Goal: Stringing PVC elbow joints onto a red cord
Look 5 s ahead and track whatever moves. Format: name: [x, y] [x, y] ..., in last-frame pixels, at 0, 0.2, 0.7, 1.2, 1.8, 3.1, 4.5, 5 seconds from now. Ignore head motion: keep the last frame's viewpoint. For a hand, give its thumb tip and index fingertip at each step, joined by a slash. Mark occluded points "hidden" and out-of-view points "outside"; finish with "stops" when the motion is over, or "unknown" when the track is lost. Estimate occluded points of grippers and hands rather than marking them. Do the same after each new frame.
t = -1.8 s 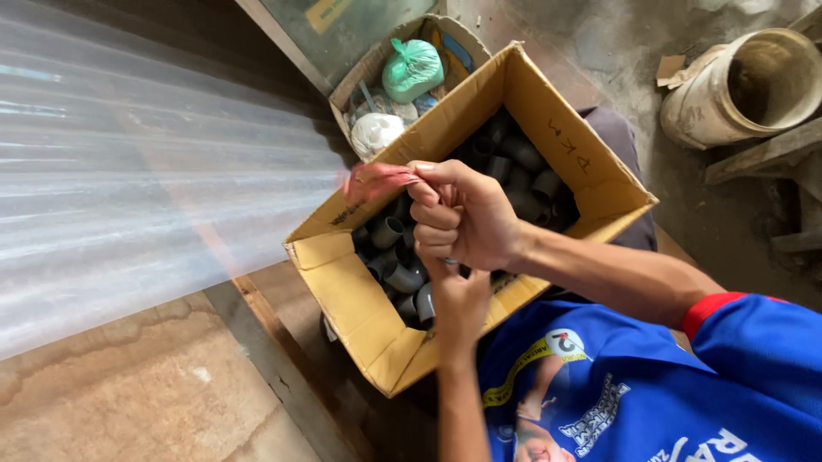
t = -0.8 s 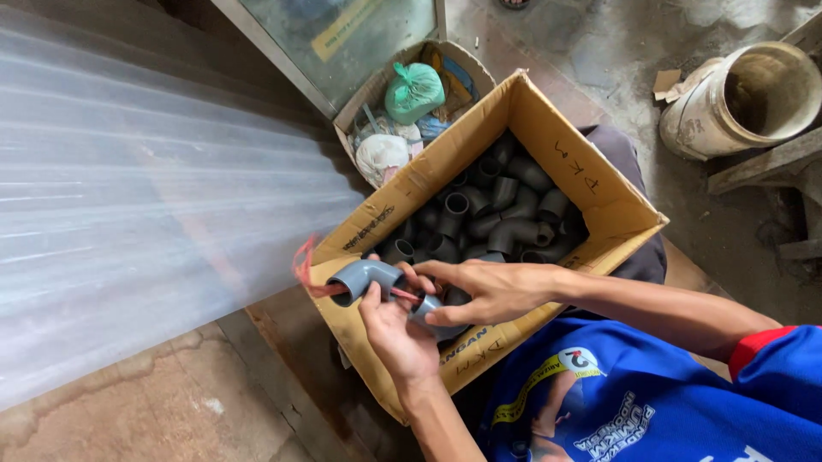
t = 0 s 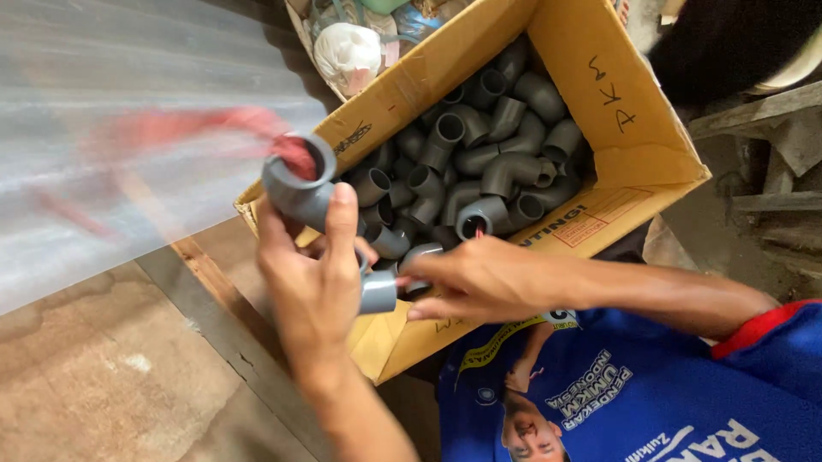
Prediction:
red plastic cord: [244, 124] [340, 80] [338, 305] [414, 322] [424, 341] [267, 358] [441, 362] [435, 368]
gray PVC elbow joint: [298, 182] [280, 138] [146, 122] [411, 128] [426, 127] [402, 300] [329, 229] [342, 194]
gray PVC elbow joint: [369, 290] [343, 285] [200, 298] [421, 261] [425, 265] [466, 280] [420, 264] [430, 273]
left hand: [347, 189]/[303, 177] [328, 157]/[303, 187] [200, 162]/[154, 144] [423, 148]/[390, 156] [430, 148]/[400, 150] [474, 295]/[458, 261] [330, 231]/[352, 211] [365, 199]/[387, 187]
right hand: [413, 321]/[412, 289] [422, 314]/[429, 310] [436, 320]/[448, 316] [452, 354]/[468, 333] [471, 373]/[477, 352] [425, 297]/[401, 256] [455, 291]/[438, 224] [488, 274]/[470, 228]

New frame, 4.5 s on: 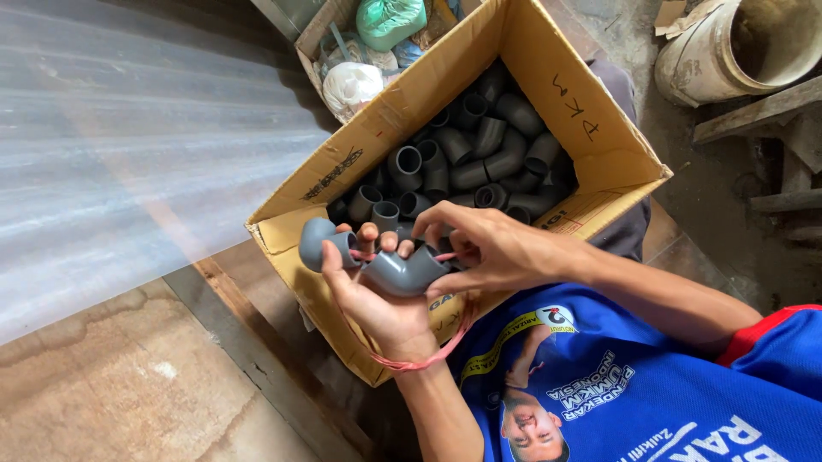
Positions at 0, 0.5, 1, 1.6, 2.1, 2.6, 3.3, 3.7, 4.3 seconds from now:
red plastic cord: [424, 361] [413, 362] [326, 323] [281, 212] [457, 246] [443, 246] [362, 262] [443, 261] [443, 178]
gray PVC elbow joint: [322, 244] [328, 212] [369, 211] [332, 226] [296, 248] [289, 254] [317, 233] [274, 250] [376, 181]
gray PVC elbow joint: [406, 272] [409, 278] [439, 273] [412, 280] [398, 280] [385, 284] [397, 274] [382, 291] hidden
left hand: [322, 245]/[343, 227] [347, 214]/[369, 204] [381, 212]/[396, 215] [340, 238]/[368, 220] [304, 255]/[324, 229] [290, 261]/[314, 241] [328, 251]/[347, 231] [283, 263]/[306, 233] [397, 203]/[363, 190]
right hand: [433, 293]/[416, 234] [457, 275]/[439, 235] [363, 430]/[389, 389] [447, 294]/[454, 289] [507, 218]/[490, 209] [476, 230]/[493, 251] [431, 281]/[421, 262] [465, 254]/[468, 273] [463, 202]/[454, 202]

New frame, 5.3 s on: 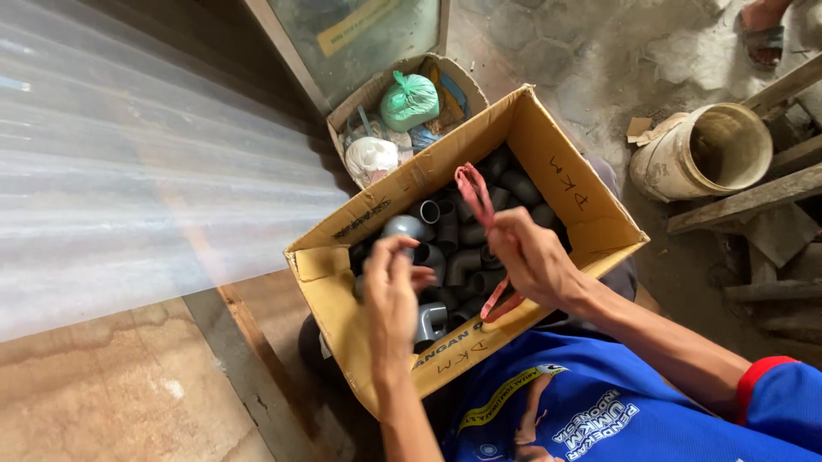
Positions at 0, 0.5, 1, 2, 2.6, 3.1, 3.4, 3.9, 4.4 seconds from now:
red plastic cord: [483, 212] [442, 326] [465, 320] [468, 354] [428, 316] [444, 287] [441, 290] [433, 302] [433, 323]
gray PVC elbow joint: [407, 232] [443, 259] [442, 250] [461, 282] [455, 184] [424, 204] [418, 231] [383, 238] [390, 257]
left hand: [398, 257]/[415, 245] [417, 280]/[440, 285] [475, 289]/[479, 280] [403, 306]/[428, 280] [344, 236]/[370, 235] [389, 245]/[398, 232] [388, 231]/[368, 212] [348, 237]/[396, 261] [394, 273]/[403, 257]
right hand: [498, 239]/[492, 233] [462, 266]/[463, 278] [427, 262]/[419, 247] [435, 303]/[439, 279] [450, 175]/[426, 175] [401, 207]/[411, 216] [395, 237]/[407, 239] [407, 225]/[410, 224] [424, 209]/[403, 241]

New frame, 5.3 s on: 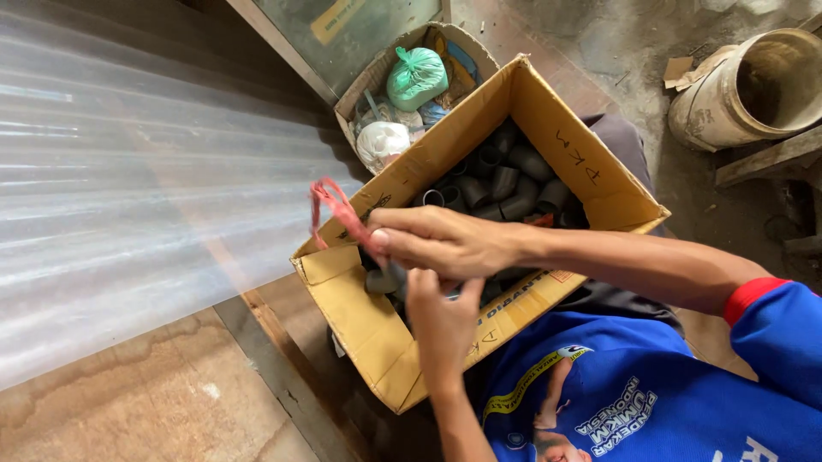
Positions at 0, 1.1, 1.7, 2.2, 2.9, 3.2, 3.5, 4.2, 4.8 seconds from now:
red plastic cord: [344, 218] [382, 294] [416, 350] [425, 360] [430, 363] [445, 338] [444, 296] [371, 235] [324, 343]
gray PVC elbow joint: hidden hidden hidden [430, 203] [399, 232] [406, 244] [391, 290] [426, 287] [512, 233]
left hand: [477, 275]/[451, 259] [335, 295]/[366, 259] [350, 296]/[373, 280] [368, 293]/[393, 285] [380, 265]/[413, 272] [384, 249]/[409, 262] [384, 314]/[400, 288] [445, 313]/[429, 289] [510, 339]/[487, 318]
right hand: [378, 233]/[375, 264] [422, 314]/[431, 303] [421, 216]/[409, 188] [436, 218]/[432, 198] [426, 239]/[392, 214] [425, 258]/[385, 237] [436, 211]/[445, 219] [383, 252]/[394, 274] [345, 357]/[364, 391]

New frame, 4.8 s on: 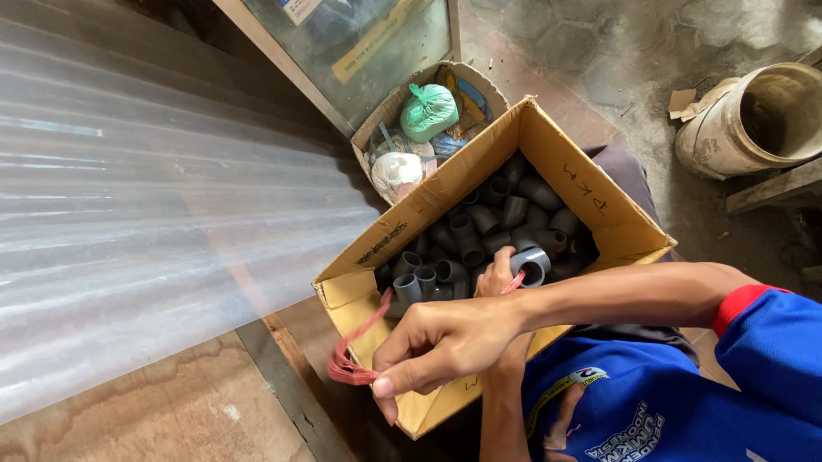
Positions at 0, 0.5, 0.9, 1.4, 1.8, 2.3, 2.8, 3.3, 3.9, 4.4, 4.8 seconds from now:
red plastic cord: [360, 372] [395, 361] [427, 389] [433, 404] [436, 404] [462, 413] [473, 395] [438, 327] [498, 373] [402, 366] [368, 384]
gray PVC elbow joint: [528, 264] [479, 285] [479, 285] [479, 285] [479, 285] [479, 285] hidden hidden hidden hidden hidden
gray PVC elbow joint: [406, 294] [406, 294] [406, 294] [416, 283] [425, 273] [421, 250] [411, 288] [382, 341] [455, 307] [462, 326] [462, 326]
left hand: [529, 370]/[505, 348] [359, 358]/[369, 314] [366, 358]/[387, 353] [369, 367]/[393, 367] [371, 373]/[396, 372] [401, 356]/[426, 358] [392, 311]/[419, 328] [390, 360]/[386, 333] [476, 323]/[451, 290] [403, 404]/[433, 391] [363, 433]/[391, 409]
right hand: [381, 386]/[396, 419] [416, 379]/[434, 379] [446, 391]/[467, 388] [397, 306]/[388, 309] [417, 258]/[431, 283] [419, 231]/[422, 262] [410, 286]/[403, 284] [457, 285]/[477, 275] [561, 338]/[558, 330] [396, 304]/[421, 333] [422, 279]/[413, 258]

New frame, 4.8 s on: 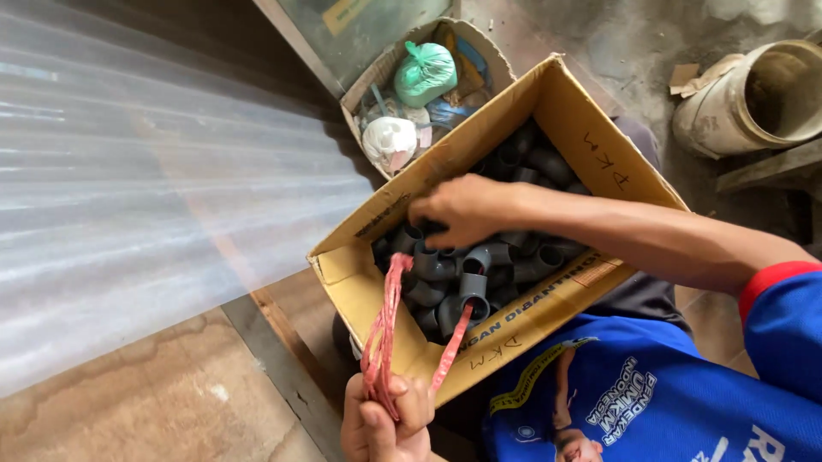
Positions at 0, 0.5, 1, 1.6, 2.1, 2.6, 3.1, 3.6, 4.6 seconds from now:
red plastic cord: [379, 359] [367, 350] [339, 354] [380, 331] [452, 368] [545, 320] [461, 353] [384, 364] [387, 326]
gray PVC elbow joint: hidden hidden [407, 250] [402, 237] [408, 254] [454, 309] [479, 320] stops
left hand: [374, 412]/[404, 386] [371, 401]/[395, 381] [330, 408]/[376, 371] [369, 346]/[409, 344] [406, 268]/[408, 258] [466, 331]/[463, 295] [460, 380]/[484, 361] [393, 415]/[431, 405] [397, 365]/[426, 361]
right hand: [427, 247]/[417, 225] [421, 263]/[407, 260] [420, 264]/[406, 261] [421, 253]/[389, 236] [431, 271]/[383, 242] [571, 374]/[570, 381] [466, 321]/[475, 341] [400, 258]/[391, 257] [445, 210]/[444, 241]

